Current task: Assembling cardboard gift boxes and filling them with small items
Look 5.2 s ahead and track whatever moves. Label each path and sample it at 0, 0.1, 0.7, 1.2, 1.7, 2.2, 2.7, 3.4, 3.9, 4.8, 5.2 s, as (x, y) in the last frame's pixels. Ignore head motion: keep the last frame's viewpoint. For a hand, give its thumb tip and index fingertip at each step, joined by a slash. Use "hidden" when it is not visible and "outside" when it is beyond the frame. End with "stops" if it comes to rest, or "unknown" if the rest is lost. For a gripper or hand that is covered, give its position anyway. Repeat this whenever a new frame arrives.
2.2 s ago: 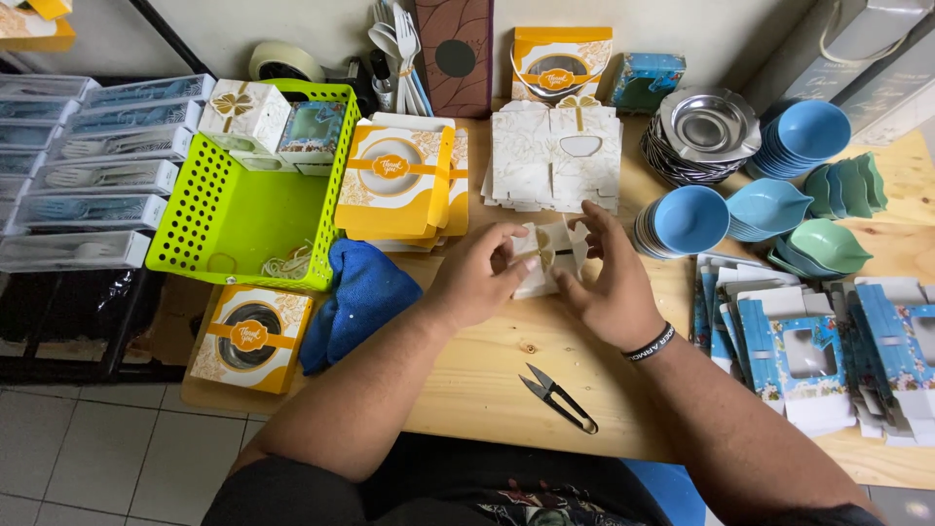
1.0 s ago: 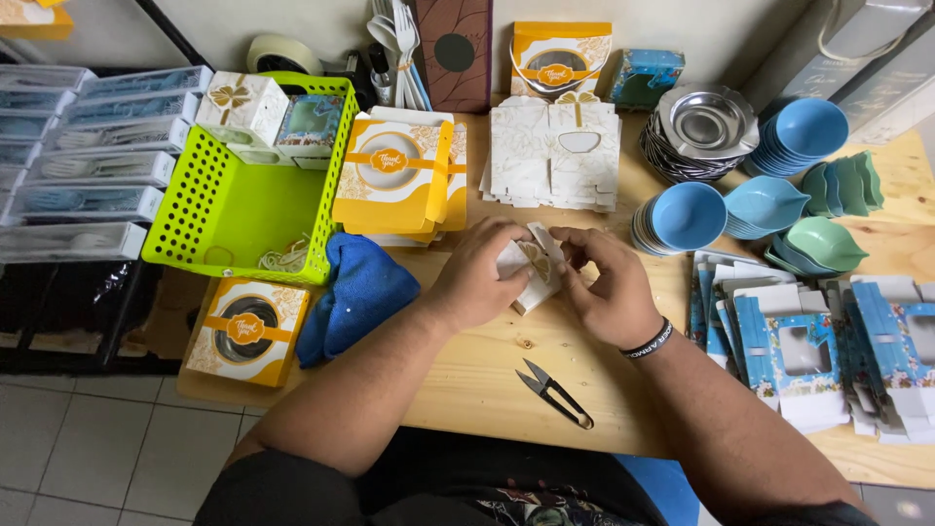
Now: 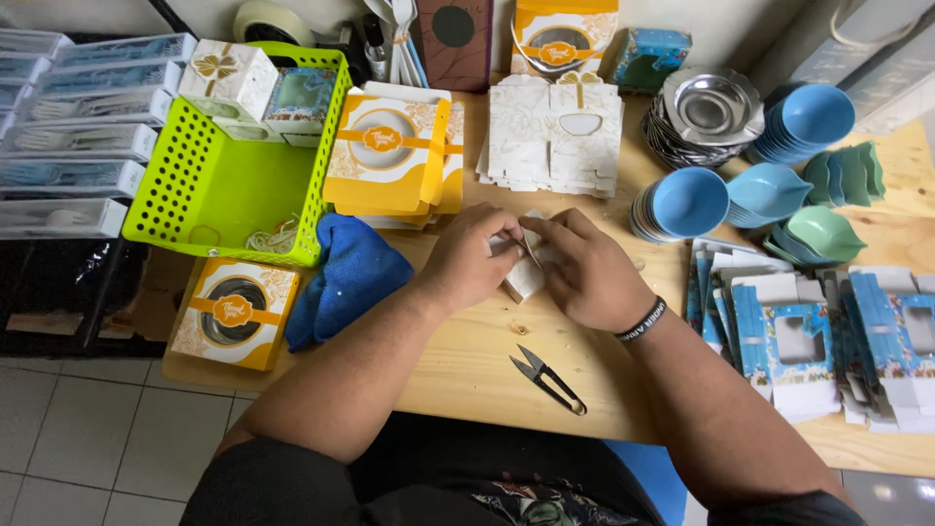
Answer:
white gift box with gold bow: (522, 259) (522, 260) (526, 265) (535, 259) (533, 261) (534, 266) (538, 264) (535, 265) (538, 269) (535, 267) (530, 271)
left hand: (519, 250)/(517, 237) (519, 252)/(519, 240) (529, 260)/(527, 235) (531, 245)/(530, 235) (513, 247)/(528, 221) (537, 255)/(543, 235) (525, 263)/(540, 236) (523, 254)/(517, 252) stops
right hand: (546, 266)/(528, 223) (548, 267)/(530, 228) (548, 261)/(536, 229) (549, 249)/(550, 235) (549, 251)/(541, 244) (546, 251)/(547, 245) (555, 251)/(559, 244) (547, 255)/(550, 249) (547, 260)/(549, 254) (547, 256)/(556, 254) (543, 275)/(540, 270)

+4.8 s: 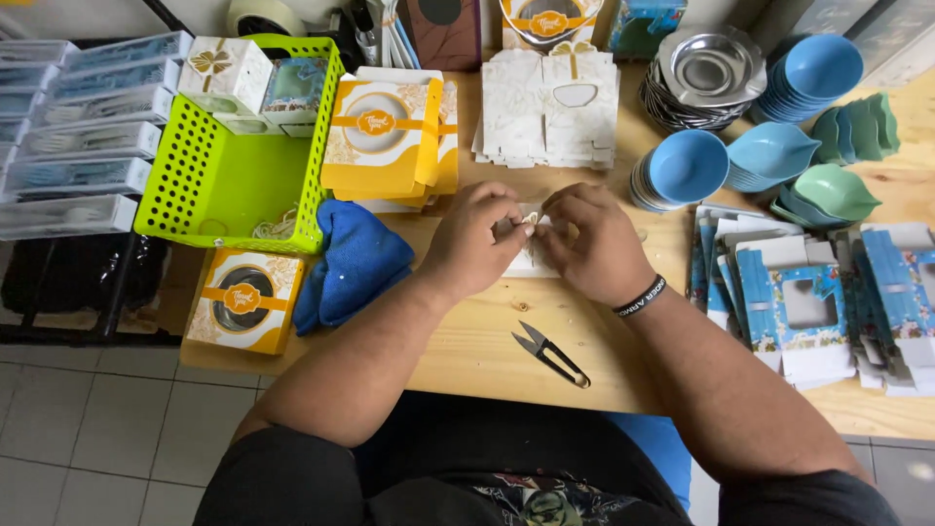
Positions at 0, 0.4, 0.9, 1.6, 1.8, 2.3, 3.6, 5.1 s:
left hand: (524, 229)/(515, 224) (521, 231)/(510, 229) (521, 233)/(512, 229) (516, 242)/(517, 210) (517, 233)/(510, 222) (533, 296)/(517, 206) (532, 269)/(517, 191) (505, 224)/(502, 207)
right hand: (544, 230)/(552, 227) (540, 248)/(536, 243) (540, 238)/(553, 239) (542, 231)/(546, 228) (538, 238)/(538, 227) (535, 268)/(531, 198) (542, 266)/(540, 234) (527, 248)/(537, 238)

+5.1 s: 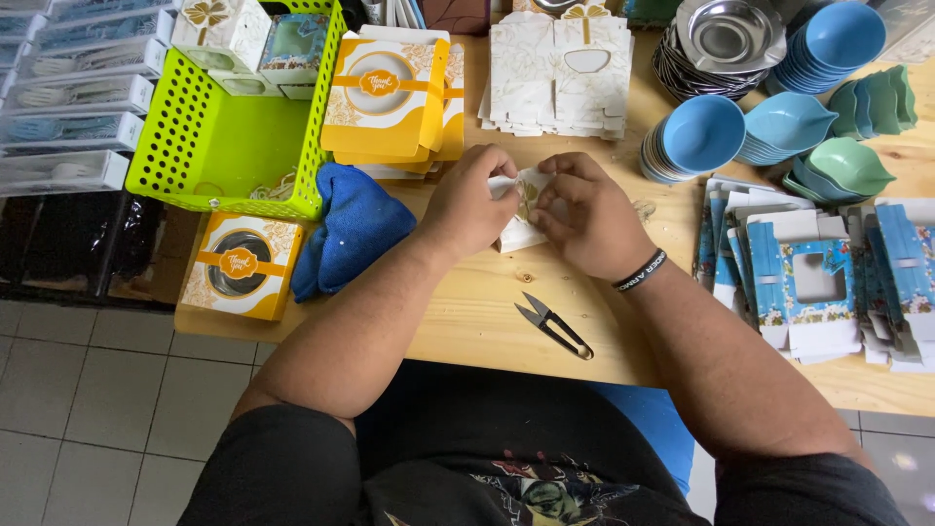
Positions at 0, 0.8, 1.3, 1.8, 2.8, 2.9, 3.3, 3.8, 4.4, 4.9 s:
white gift box with gold bow: (522, 209) (525, 210) (531, 190) (535, 193) (550, 194) (550, 193) (550, 185) (545, 184) (545, 183) (536, 190)
left hand: (512, 193)/(510, 175) (522, 205)/(522, 169) (533, 189)/(512, 142) (534, 188)/(526, 146) (540, 226)/(536, 125) (542, 226)/(531, 124) (542, 222)/(521, 116) (542, 224)/(525, 121) (542, 201)/(530, 127) (544, 209)/(521, 133)
right hand: (535, 217)/(545, 207) (533, 214)/(541, 165) (534, 235)/(549, 144) (533, 215)/(553, 141) (558, 185)/(570, 151) (556, 183)/(569, 151) (558, 183)/(573, 141) (540, 237)/(564, 142) (542, 235)/(563, 143) (533, 238)/(545, 153)

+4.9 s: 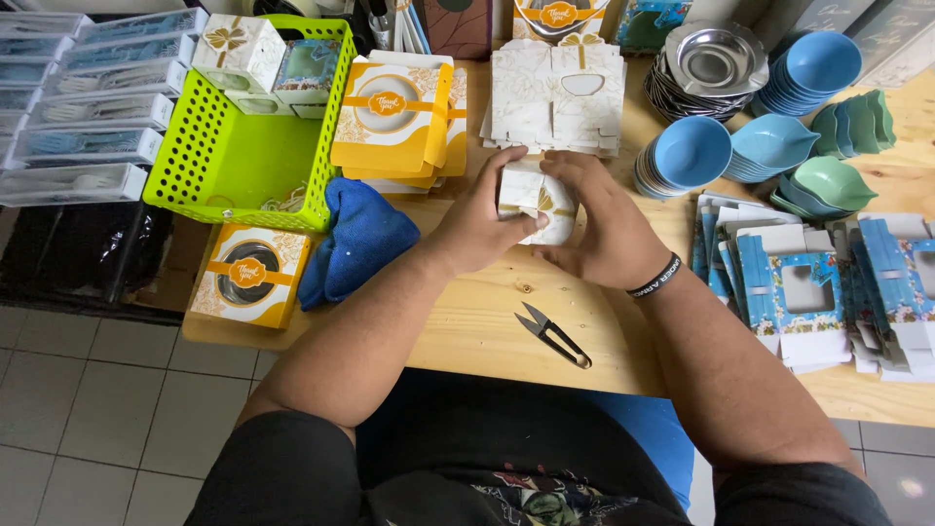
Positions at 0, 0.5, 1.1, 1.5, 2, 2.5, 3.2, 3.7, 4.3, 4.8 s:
white gift box with gold bow: (536, 203) (533, 216) (533, 207) (538, 208) (551, 203) (541, 201) (535, 201) (530, 194) (506, 164) (542, 196)
left hand: (544, 221)/(522, 150) (543, 214)/(526, 172) (546, 205)/(522, 163) (536, 197)/(523, 150) (555, 252)/(544, 150) (546, 247)/(550, 159) (553, 196)/(564, 216) (515, 186)/(552, 188) (482, 159)/(523, 150) (547, 236)/(534, 130)
right hand: (534, 249)/(545, 168) (541, 232)/(535, 185) (534, 231)/(548, 158) (537, 224)/(553, 153) (554, 212)/(563, 158) (558, 213)/(564, 147) (550, 215)/(573, 130) (549, 212)/(566, 140) (544, 236)/(545, 245) (552, 209)/(578, 141)

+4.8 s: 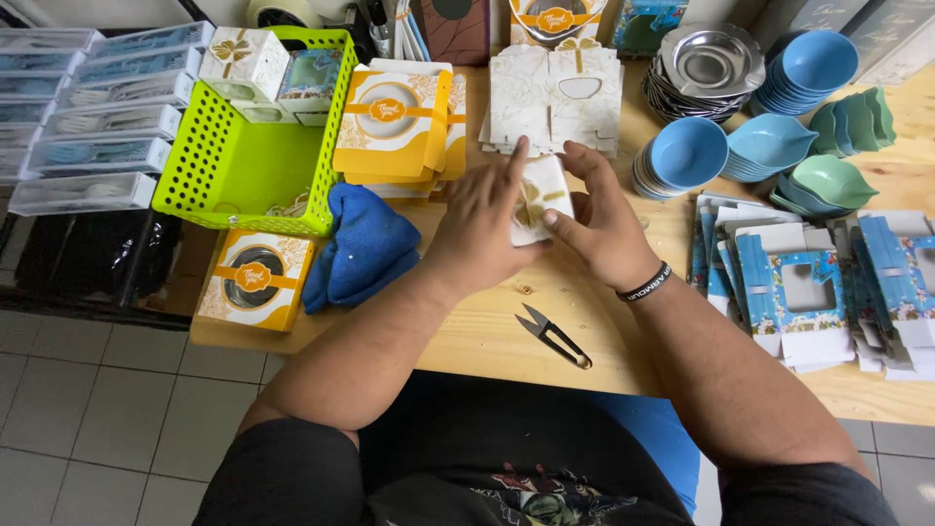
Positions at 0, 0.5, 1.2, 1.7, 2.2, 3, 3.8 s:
white gift box with gold bow: (538, 199) (525, 161) (233, 120) (261, 143) (259, 151) (264, 142) (256, 152)
left hand: (542, 238)/(525, 135) (527, 207)/(506, 141) (243, 128)/(187, 100) (278, 144)/(211, 79) (263, 85)/(235, 56) (262, 139)/(234, 128) (354, 242)/(339, 191)
right hand: (547, 212)/(571, 145) (594, 173)/(595, 137) (554, 207)/(559, 170) (555, 211)/(554, 182) (552, 216)/(547, 188) (542, 218)/(543, 194) (534, 231)/(541, 208)

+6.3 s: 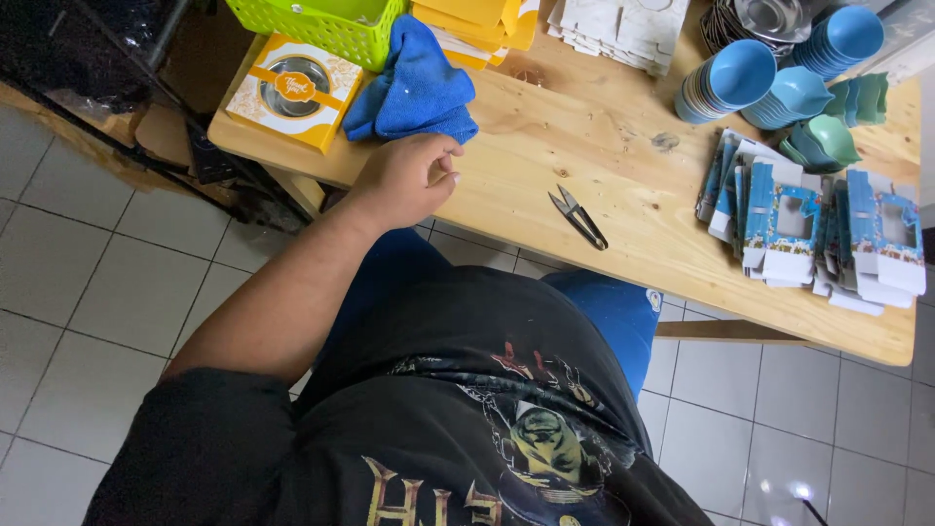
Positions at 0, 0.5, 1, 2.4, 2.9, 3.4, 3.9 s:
flat orange and white box: (467, 12) (467, 12) (467, 12) (467, 12) outside (489, 23) (487, 10)
left hand: (455, 179)/(457, 159) (453, 182)/(457, 160) (454, 181)/(459, 161) (544, 33)/outside outside outside outside

